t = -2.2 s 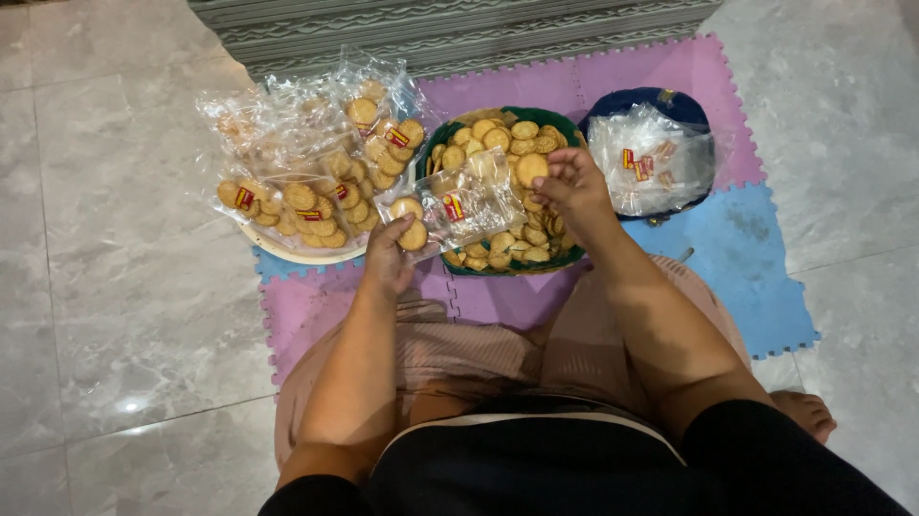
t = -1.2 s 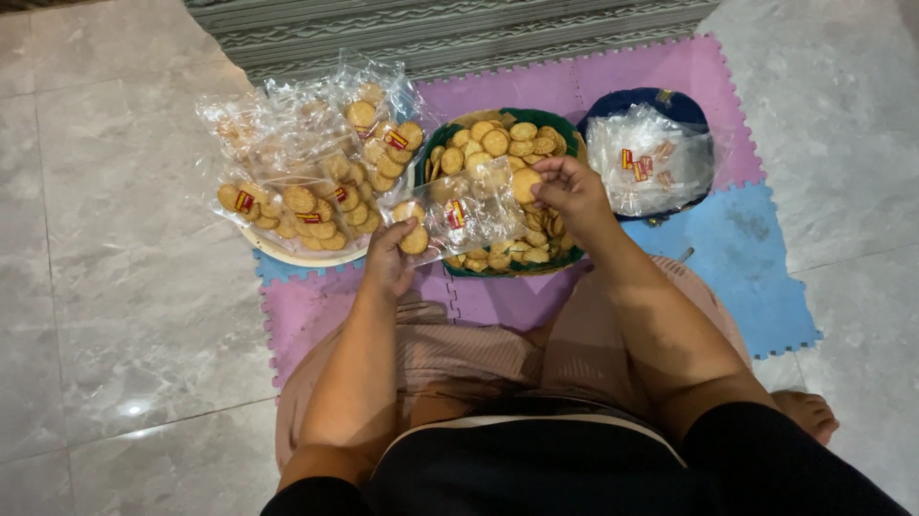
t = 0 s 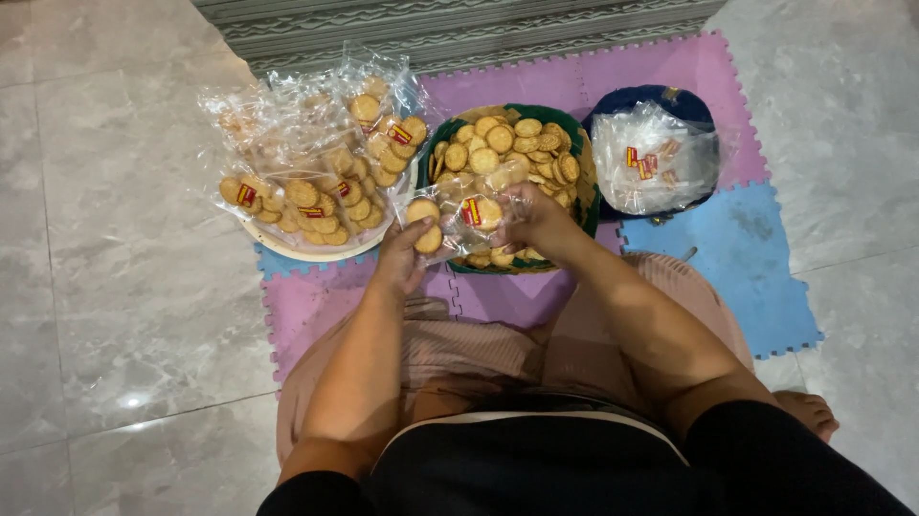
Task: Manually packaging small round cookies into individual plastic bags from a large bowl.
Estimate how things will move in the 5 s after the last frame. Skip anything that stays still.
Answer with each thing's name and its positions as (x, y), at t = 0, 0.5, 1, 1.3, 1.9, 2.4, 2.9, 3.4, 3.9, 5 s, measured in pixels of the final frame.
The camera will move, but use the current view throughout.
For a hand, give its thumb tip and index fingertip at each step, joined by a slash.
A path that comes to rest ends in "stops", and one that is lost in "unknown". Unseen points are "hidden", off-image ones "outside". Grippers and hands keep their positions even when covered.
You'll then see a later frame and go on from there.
clear plastic cookie bag with red and yellow label: (461, 214) (464, 223) (466, 225) (466, 224) (468, 226) (463, 222) (433, 186) (418, 185) (421, 185) (451, 208)
round golden cookie: (485, 214) (467, 230) (460, 225) (460, 224) (456, 219) (449, 217) (408, 198) (395, 194) (396, 196) (428, 208)
left hand: (430, 220)/(421, 210) (447, 237)/(430, 217) (449, 242)/(434, 218) (449, 245)/(435, 226) (432, 219)/(437, 224) (449, 230)/(438, 222) (403, 209)/(402, 210) (392, 207)/(396, 210) (393, 210)/(395, 210) (422, 227)/(417, 218)
right hand: (498, 232)/(501, 193) (490, 244)/(487, 226) (486, 245)/(484, 226) (483, 237)/(484, 222) (488, 233)/(483, 217) (489, 232)/(485, 215) (532, 193)/(529, 179) (482, 253)/(473, 238) (493, 241)/(490, 222) (530, 176)/(541, 159)

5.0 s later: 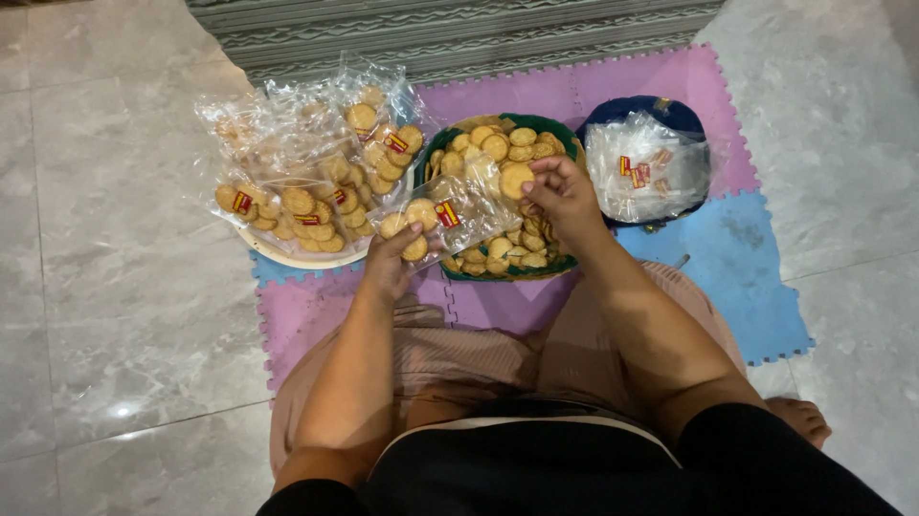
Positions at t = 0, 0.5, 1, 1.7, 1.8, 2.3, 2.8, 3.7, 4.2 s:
clear plastic cookie bag with red and yellow label: (445, 214) (452, 224) (458, 226) (458, 227) (458, 228) (461, 233) (455, 222) (423, 195) (428, 200)
round golden cookie: (422, 214) (432, 220) (438, 223) (439, 222) (441, 224) (444, 227) (434, 219) (396, 202) (401, 207)
round golden cookie: (517, 181) (481, 227) (472, 231) (455, 241) (454, 244) (454, 250) (447, 240) (415, 219) (419, 224)
left hand: (417, 232)/(411, 223) (426, 235)/(420, 227) (434, 237)/(426, 230) (434, 237)/(426, 227) (434, 239)/(427, 229) (442, 249)/(434, 238) (434, 238)/(426, 226) (398, 222)/(389, 213) (400, 228)/(392, 219)
right hand: (524, 182)/(534, 166) (494, 238)/(491, 218) (490, 240)/(483, 213) (493, 246)/(478, 229) (498, 250)/(479, 229) (509, 259)/(478, 226) (500, 234)/(482, 215) (463, 240)/(465, 211) (492, 226)/(487, 209)

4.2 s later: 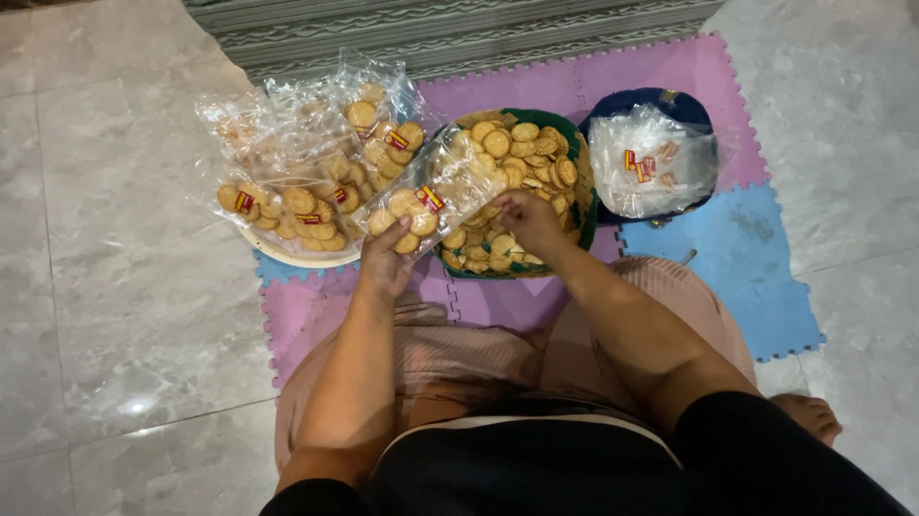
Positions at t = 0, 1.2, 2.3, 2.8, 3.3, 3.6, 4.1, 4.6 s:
clear plastic cookie bag with red and yellow label: (432, 196) (453, 214) (458, 226) (462, 235) (467, 233) (467, 226) (450, 199) (442, 195)
round golden cookie: (405, 204) (428, 216) (435, 221) (440, 225) hidden hidden hidden hidden
round golden cookie: (424, 221) (441, 234) (445, 243) (449, 247) hidden hidden hidden hidden
round golden cookie: hidden (526, 177) (499, 222) (479, 237) (476, 226) (475, 216) (447, 197) (442, 191)
left hand: (404, 225)/(397, 216) (425, 235)/(417, 224) (430, 242)/(424, 230) (435, 246)/(427, 230) (443, 245)/(438, 238) (450, 242)/(444, 236) (425, 226)/(421, 221) (416, 228)/(414, 223)
right hand: (498, 222)/(493, 205) (536, 173)/(545, 161) (516, 215)/(511, 208) (504, 248)/(495, 233) (497, 236)/(486, 210) (492, 227)/(492, 200) (554, 165)/(555, 150) (521, 210)/(523, 193)

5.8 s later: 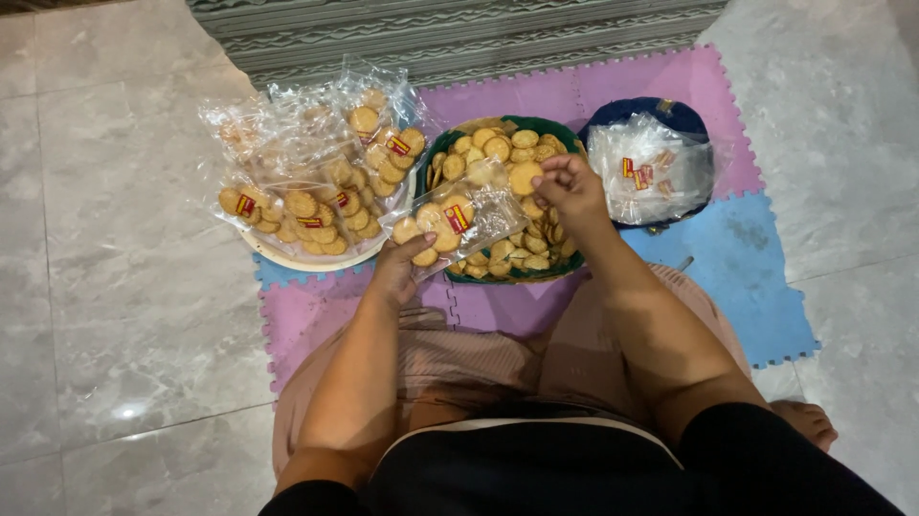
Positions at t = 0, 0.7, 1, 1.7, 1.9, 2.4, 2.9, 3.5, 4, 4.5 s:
clear plastic cookie bag with red and yellow label: (455, 218) (463, 229) (468, 232) (495, 259) (489, 265) (483, 262) (476, 255) (469, 246) (465, 248) (472, 252)
round golden cookie: (526, 178) (496, 232) (501, 234) hidden hidden hidden hidden hidden hidden hidden
left hand: (431, 238)/(424, 231) (440, 243)/(431, 229) (443, 249)/(432, 232) (438, 236)/(463, 246) (482, 299)/(485, 263) (477, 292)/(479, 257) (476, 277)/(474, 252) (473, 265)/(469, 238) (470, 264)/(466, 242) (476, 273)/(474, 240)
right hand: (534, 177)/(545, 163) (495, 227)/(491, 214) (497, 234)/(500, 225) (528, 242)/(527, 232) (508, 259)/(512, 238) (508, 269)/(524, 260) (493, 238)/(504, 230) (480, 224)/(489, 216) (480, 224)/(481, 216) (480, 236)/(491, 226)

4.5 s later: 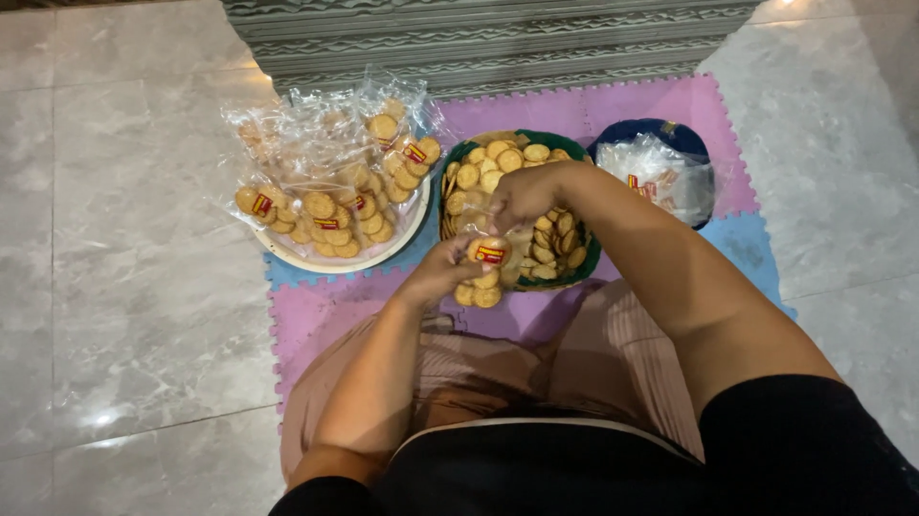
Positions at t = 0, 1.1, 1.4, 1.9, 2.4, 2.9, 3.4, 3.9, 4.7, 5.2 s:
clear plastic cookie bag with red and yellow label: (485, 254) (468, 249) (472, 249) (475, 249) (489, 264) (490, 269) (489, 270) (487, 275) (489, 275) (485, 289)
round golden cookie: hidden hidden hidden (541, 206) (517, 203) (521, 211) (499, 242) (500, 250) (496, 244) (490, 267)
left hand: (489, 274)/(487, 243) (468, 258)/(462, 236) (468, 273)/(464, 234) (484, 271)/(475, 232) (486, 292)/(488, 253) (488, 293)/(492, 255) (489, 295)/(489, 260) (489, 295)/(487, 265) (484, 261)/(490, 257) (489, 264)/(491, 250)
right hand: (496, 238)/(505, 229) (568, 244)/(567, 229) (566, 240)/(566, 229) (547, 212)/(548, 196) (524, 208)/(533, 186) (528, 213)/(529, 193) (507, 253)/(504, 235) (516, 260)/(518, 256) (502, 249)/(503, 228) (504, 267)/(496, 253)

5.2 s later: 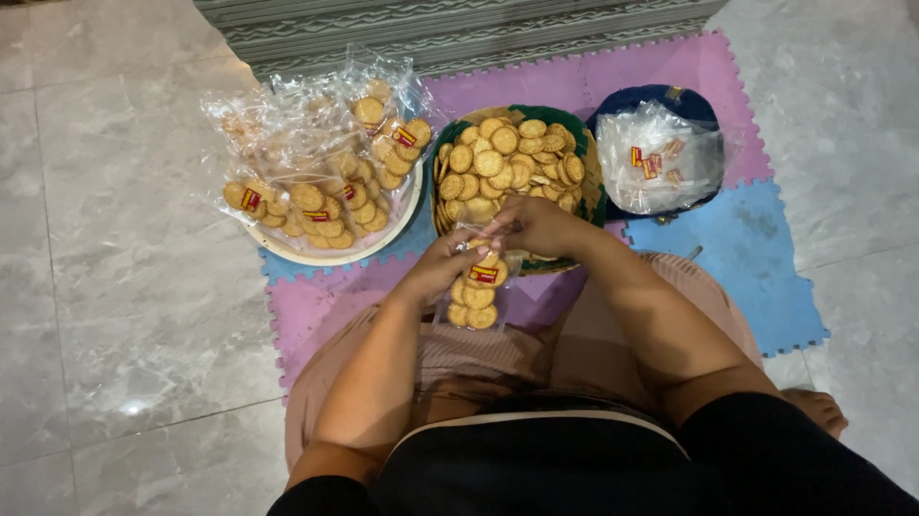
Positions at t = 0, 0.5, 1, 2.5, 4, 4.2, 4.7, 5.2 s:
clear plastic cookie bag with red and yellow label: (480, 275) (473, 267) (475, 266) (480, 265) (510, 283) (521, 297) (509, 295) (505, 286)
round golden cookie: (484, 252) (474, 246) (469, 251) (475, 244) (502, 261) (517, 276) (504, 273) (500, 266)
left hand: (483, 249)/(485, 234) (470, 234)/(471, 231) (460, 223)/(462, 223) (449, 212)/(459, 217) (478, 227)/(484, 237) (505, 233)/(511, 237) (471, 234)/(480, 239) (480, 237)/(484, 234)
right hand: (498, 253)/(490, 238) (491, 228)/(493, 187) (477, 233)/(477, 228) (483, 208)/(488, 220) (530, 226)/(527, 237) (530, 249)/(527, 260) (530, 240)/(536, 247) (509, 237)/(512, 234)

